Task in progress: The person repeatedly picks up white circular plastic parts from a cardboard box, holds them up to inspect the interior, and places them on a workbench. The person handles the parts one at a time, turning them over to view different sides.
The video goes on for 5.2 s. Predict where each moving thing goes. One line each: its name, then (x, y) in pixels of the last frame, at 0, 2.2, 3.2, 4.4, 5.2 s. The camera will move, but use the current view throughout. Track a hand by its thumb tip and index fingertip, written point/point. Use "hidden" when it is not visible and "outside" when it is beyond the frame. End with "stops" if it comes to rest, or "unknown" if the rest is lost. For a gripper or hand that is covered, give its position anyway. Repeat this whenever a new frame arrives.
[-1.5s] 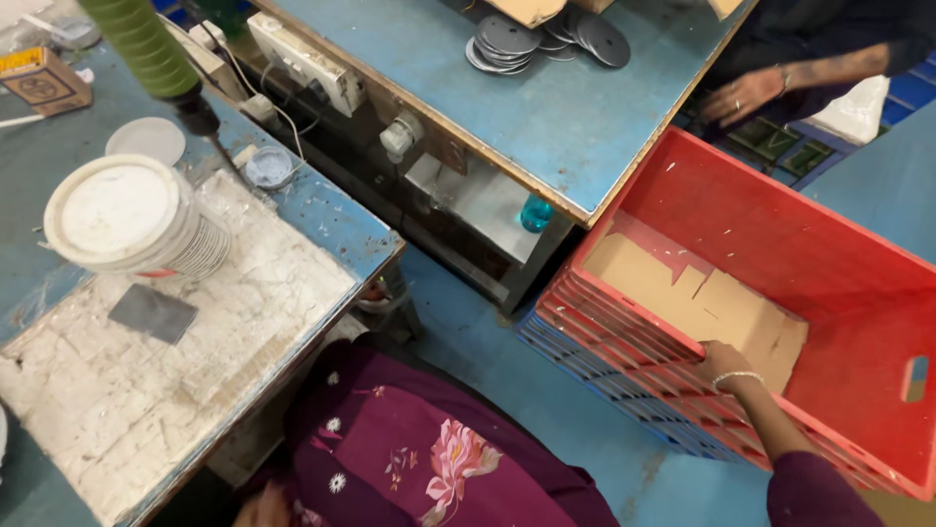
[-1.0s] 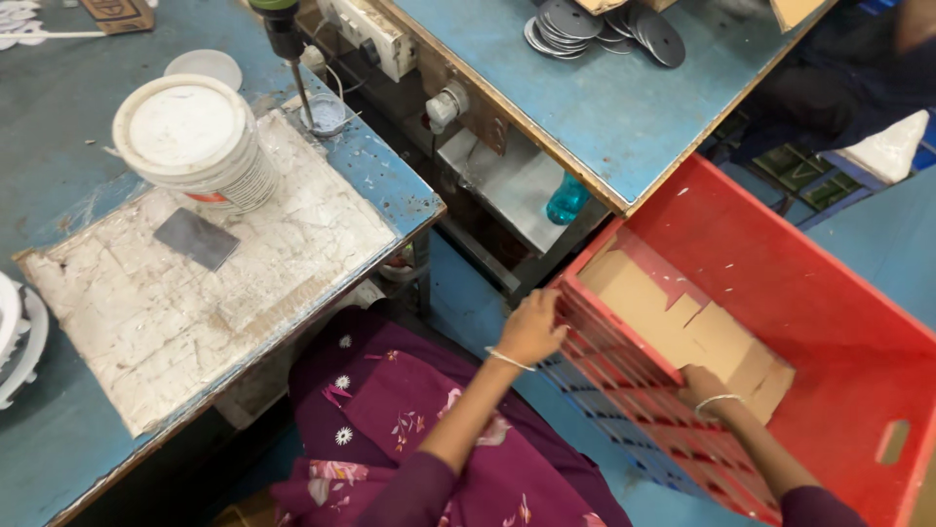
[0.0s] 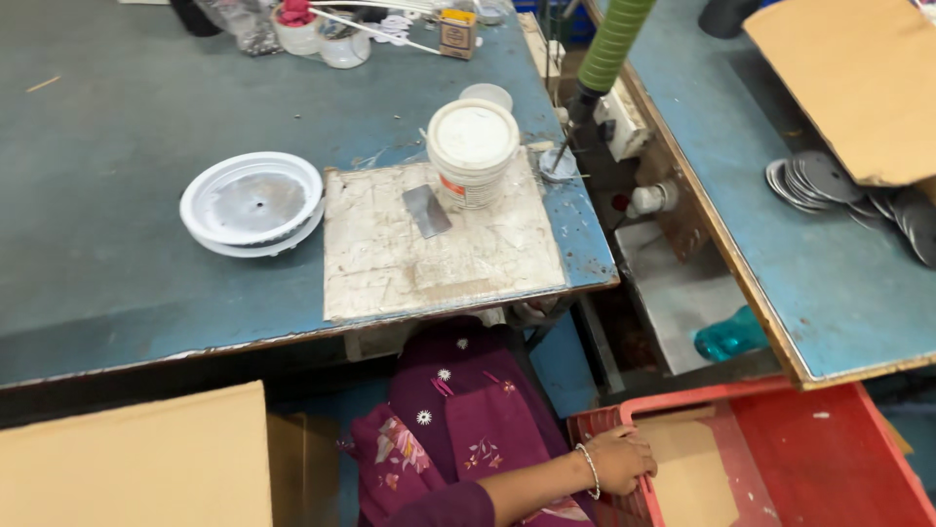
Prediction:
red plastic crate: (753, 461) hidden hidden hidden (598, 431)
white round plastic housing: hidden outside (394, 348) (478, 376) (480, 382)
left hand: (639, 485)/(655, 477) outside (228, 446)/(279, 373) (412, 346)/(416, 331) (404, 361)/(416, 331)
right hand: (640, 505)/(640, 494) (41, 482)/outside (434, 328)/(425, 295) (524, 345)/(513, 316) (523, 345)/(509, 317)

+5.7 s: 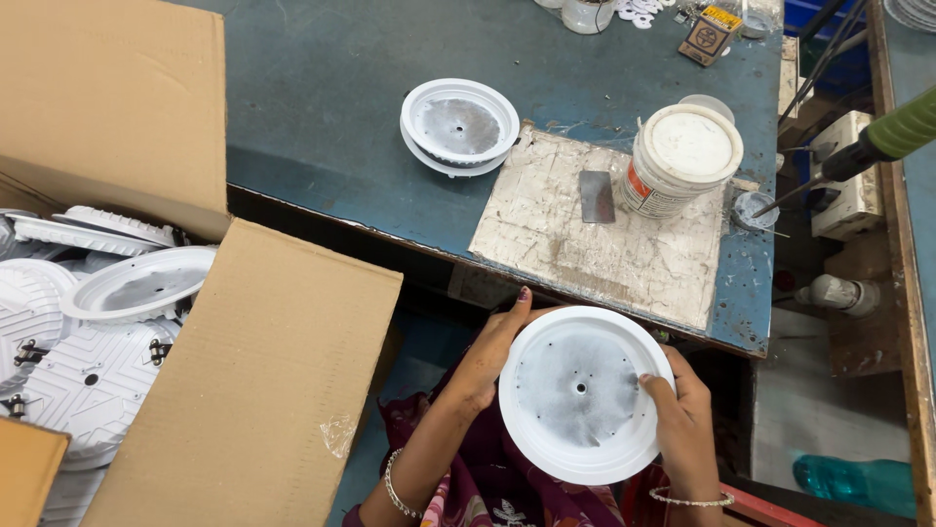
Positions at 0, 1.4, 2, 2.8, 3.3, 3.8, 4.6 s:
white round plastic housing: (585, 394) (566, 337) (575, 336) (572, 355) (577, 406) (559, 377) (489, 94)
left hand: (528, 294)/(567, 312) (492, 287)/(520, 273) (498, 295)/(521, 276) (498, 304)/(528, 286) (522, 329)/(555, 319) (499, 310)/(532, 299) (286, 427)/(277, 386)
right hand: (645, 375)/(634, 352) (642, 379)/(604, 377) (552, 436)/(566, 381) (639, 392)/(643, 354) (684, 357)/(633, 399) (636, 390)/(618, 369) (526, 106)/(516, 107)

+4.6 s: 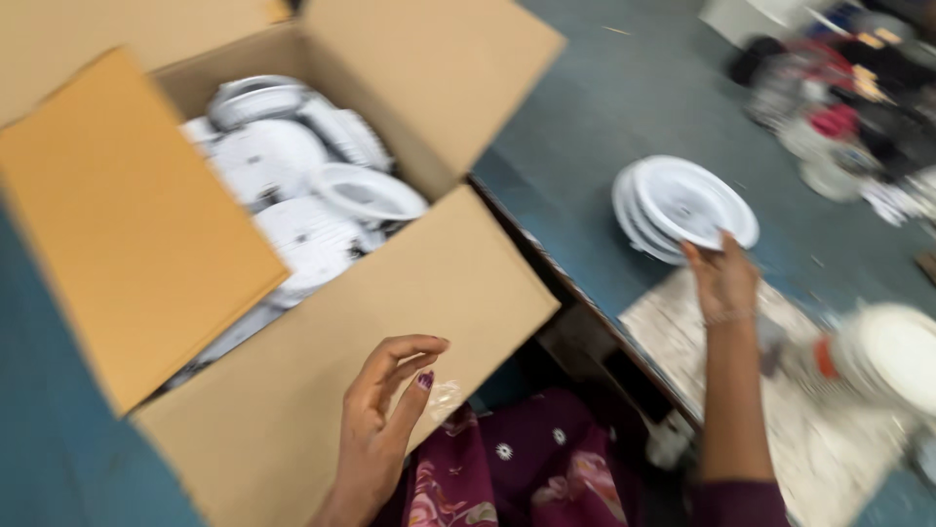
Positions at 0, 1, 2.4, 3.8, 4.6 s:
large cardboard box: (278, 220) (253, 230) (274, 208) stops
white round plastic housing: (369, 192) (363, 188) (625, 350) (631, 430) (630, 482)
left hand: (427, 377)/(433, 340) (39, 351)/outside (434, 420)/(442, 367) (554, 351)/(614, 374) (580, 383)/(612, 412)
right hand: (726, 231)/(713, 226) (391, 217)/(394, 183) (678, 416)/(684, 404) (715, 490)/(730, 453) (709, 479)/(703, 441)

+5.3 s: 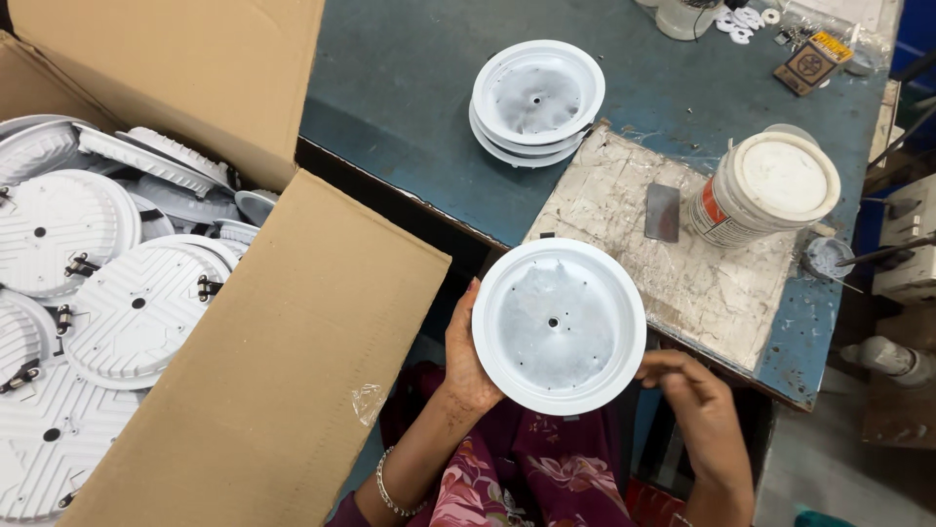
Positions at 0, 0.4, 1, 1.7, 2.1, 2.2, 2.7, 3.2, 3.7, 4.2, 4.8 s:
white round plastic housing: (557, 325) (549, 317) (543, 311) (581, 230) (582, 200) (580, 176) (570, 147) stops
white round plastic housing: outside outside outside outside outside outside outside outside outside outside (588, 307)
left hand: (471, 284)/(526, 277) (460, 285)/(514, 277) (451, 297)/(506, 277) (464, 290)/(484, 254) (451, 288)/(467, 256) (444, 290)/(454, 263) (240, 357)/(225, 328) outside outside outside (539, 234)/(553, 224)
right hand: (674, 375)/(647, 357) (615, 382)/(628, 330) (581, 370)/(604, 326) (605, 259)/(590, 263) (598, 225)/(586, 225) (599, 201)/(588, 203) (600, 175)/(627, 165) (606, 177)/(609, 176) (618, 172)/(613, 174) (603, 187)/(596, 189) (667, 341)/(655, 302)

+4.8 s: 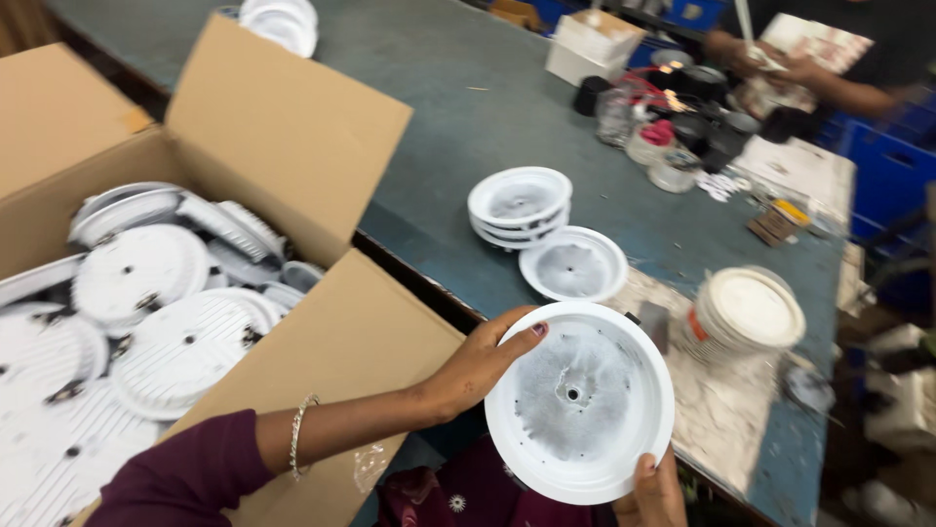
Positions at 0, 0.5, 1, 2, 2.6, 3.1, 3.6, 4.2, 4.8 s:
white round plastic housing: (579, 401) (638, 428) (650, 425) (675, 425) (706, 426) (704, 427) (683, 419) (613, 284) (585, 258)
left hand: (540, 328)/(553, 323) (565, 315)/(622, 335) (579, 311)/(628, 334) (598, 398)/(617, 344) (640, 494)/(615, 369) (628, 487)/(616, 371) (594, 453)/(597, 371) (522, 371)/(522, 333) (522, 363)/(522, 333)
right hand: (654, 449)/(645, 414) (741, 498)/(699, 448) (763, 500)/(703, 444) (730, 493)/(717, 456) (732, 501)/(731, 470) (727, 507)/(728, 481) (712, 495)/(709, 469) (639, 304)/(637, 295) (596, 270)/(610, 263)

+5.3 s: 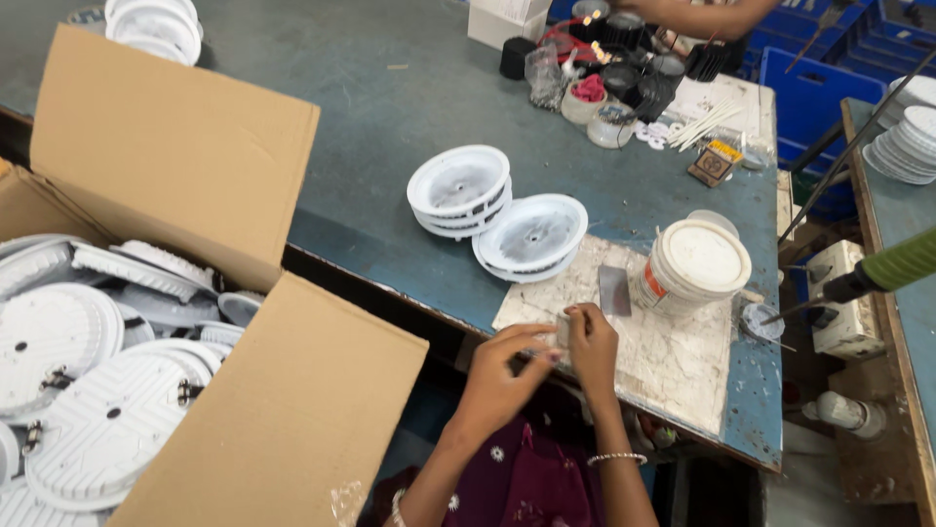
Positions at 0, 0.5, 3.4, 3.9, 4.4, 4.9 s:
white round plastic housing: (32, 261) hidden outside (165, 206) (530, 353) (608, 381)
left hand: (554, 359)/(556, 344) outside/(816, 438) outside (95, 202)/(119, 206) (476, 335)/(493, 300) (555, 306)/(583, 315)

